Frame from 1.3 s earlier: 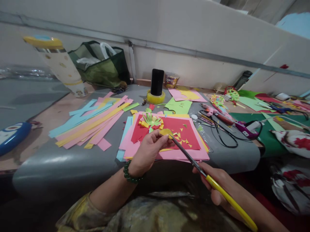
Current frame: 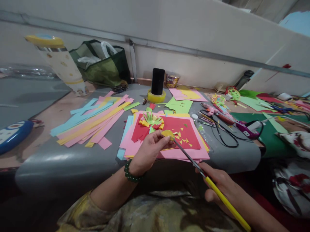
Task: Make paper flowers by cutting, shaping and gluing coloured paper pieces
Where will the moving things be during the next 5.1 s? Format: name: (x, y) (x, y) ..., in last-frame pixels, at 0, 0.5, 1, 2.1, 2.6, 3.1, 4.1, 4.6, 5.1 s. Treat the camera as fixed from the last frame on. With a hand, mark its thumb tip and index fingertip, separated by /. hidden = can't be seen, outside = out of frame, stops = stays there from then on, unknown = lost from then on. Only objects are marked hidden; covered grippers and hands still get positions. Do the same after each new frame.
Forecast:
large scissors with yellow and red handles: (203, 174) (210, 176) (212, 177) (211, 178) (210, 177) (210, 178) (203, 140) (202, 138) (200, 161)
small folded yellow paper piece: (168, 134) (168, 135) (169, 139) (168, 142) (168, 143) (169, 144) (176, 143) (175, 144) (168, 139)
left hand: (178, 136)/(168, 141) (177, 138)/(169, 142) (177, 142)/(168, 146) (177, 146)/(166, 151) (176, 147)/(168, 152) (177, 148)/(168, 153) (185, 145)/(175, 150) (185, 146)/(176, 149) (177, 142)/(169, 145)
right hand: (209, 198)/(191, 177) (238, 217)/(193, 178) (234, 212)/(203, 183) (223, 208)/(207, 189) (221, 206)/(209, 188) (222, 204)/(209, 190) (181, 149)/(186, 144) (181, 148)/(184, 140) (211, 191)/(187, 160)

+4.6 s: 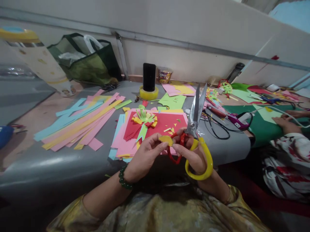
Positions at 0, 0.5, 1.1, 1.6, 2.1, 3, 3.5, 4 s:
large scissors with yellow and red handles: (193, 133) (191, 155) (191, 165) (190, 165) (191, 167) (204, 172) stops
small folded yellow paper piece: (166, 140) (158, 135) (160, 137) (160, 137) (160, 137) (159, 140) stops
left hand: (175, 141)/(167, 145) (166, 138)/(160, 142) (168, 138)/(162, 145) (168, 139)/(163, 146) (165, 138)/(162, 145) (167, 146)/(155, 149) stops
right hand: (172, 143)/(176, 135) (199, 183)/(179, 155) (202, 194)/(180, 166) (199, 195)/(178, 165) (204, 202)/(179, 164) (216, 201)/(203, 183) (212, 202)/(203, 184) (207, 198)/(202, 182)

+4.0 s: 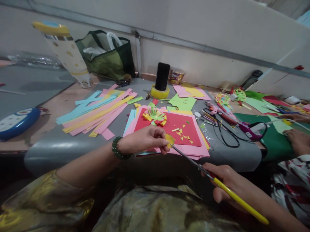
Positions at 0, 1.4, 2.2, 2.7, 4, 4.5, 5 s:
large scissors with yellow and red handles: (209, 175) (208, 145) (213, 143) hidden (203, 168) stops
small folded yellow paper piece: (170, 139) (178, 140) (177, 138) (171, 134) stops
left hand: (176, 146)/(166, 147) (188, 143)/(178, 148) (186, 141)/(177, 144) (181, 138)/(174, 143) (179, 138)/(168, 139) stops
right hand: (215, 200)/(207, 186) (183, 143)/(190, 142) (190, 144)/(194, 143) unknown

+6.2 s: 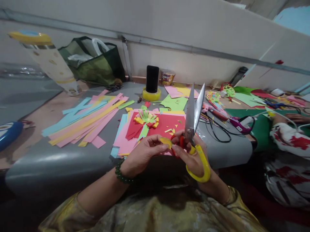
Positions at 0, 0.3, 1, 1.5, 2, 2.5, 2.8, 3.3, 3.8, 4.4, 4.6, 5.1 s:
large scissors with yellow and red handles: (189, 135) (190, 134) (190, 135) (190, 140) (192, 136) (187, 137) (191, 142) (187, 163) (187, 165) (188, 165) (188, 165) (197, 167)
small folded yellow paper piece: (166, 142) (166, 141) (165, 142) (164, 141) (160, 138) (162, 141) (154, 136) (157, 135) (159, 137) (159, 138) stops
left hand: (174, 146)/(167, 146) (174, 146)/(168, 146) (175, 145)/(166, 146) (171, 143)/(162, 143) (170, 142)/(163, 144) (173, 146)/(165, 149) (166, 139)/(159, 140) (166, 140)/(158, 142) (166, 142)/(158, 144) (166, 144)/(159, 146) stops
right hand: (171, 146)/(176, 138) (171, 145)/(175, 136) (172, 143)/(176, 135) (175, 141)/(179, 133) (174, 143)/(179, 136) (170, 145)/(173, 138) (173, 147)/(175, 141) (193, 189)/(179, 165) (201, 195)/(177, 168) (202, 196)/(175, 167) (203, 195)/(176, 168) (212, 201)/(182, 164)

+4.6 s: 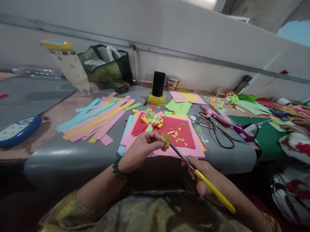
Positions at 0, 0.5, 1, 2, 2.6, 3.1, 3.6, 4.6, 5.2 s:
large scissors with yellow and red handles: (191, 166) (200, 168) (194, 170) (197, 168) (194, 139) (194, 156) (192, 163) (189, 166) (188, 165)
small folded yellow paper piece: (165, 138) (167, 139) (168, 139) (165, 138) (174, 144) (166, 136) (165, 134) (167, 136) (167, 136)
left hand: (170, 144)/(164, 146) (170, 145)/(162, 145) (169, 147)/(157, 135) (169, 143)/(160, 133) (182, 150)/(171, 148) (171, 143)/(163, 141) (169, 141)/(162, 139) (171, 143)/(163, 142) (173, 142)/(164, 142)
right hand: (205, 193)/(179, 169) (214, 198)/(184, 165) (207, 199)/(178, 165) (216, 194)/(183, 168) (176, 147)/(182, 141) (201, 184)/(184, 158) (202, 189)/(182, 165) (203, 193)/(180, 169) (201, 184)/(175, 166)

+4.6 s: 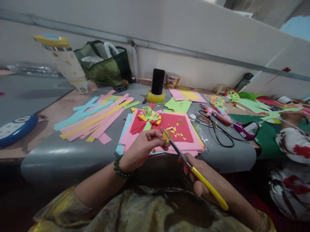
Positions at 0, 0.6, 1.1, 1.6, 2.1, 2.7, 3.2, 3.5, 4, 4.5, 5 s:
large scissors with yellow and red handles: (188, 165) (187, 164) (187, 164) (197, 166) (196, 164) (191, 166) (192, 166) (193, 166) (192, 165) (193, 167) (195, 149)
left hand: (170, 142)/(162, 141) (172, 141)/(163, 141) (172, 142)/(163, 141) (169, 141)/(161, 139) (168, 141)/(159, 138) (169, 143)/(160, 137) (167, 148)/(165, 136) (168, 147)/(166, 135) (168, 147)/(167, 134) (168, 144)/(169, 132) (175, 146)/(166, 142)
right hand: (202, 194)/(179, 168) (200, 185)/(174, 165) (201, 183)/(177, 167) (214, 192)/(183, 168) (209, 192)/(184, 165) (199, 194)/(182, 167) (210, 192)/(182, 170) (207, 188)/(183, 170) (206, 189)/(185, 171) (211, 195)/(185, 169) (198, 176)/(181, 151)

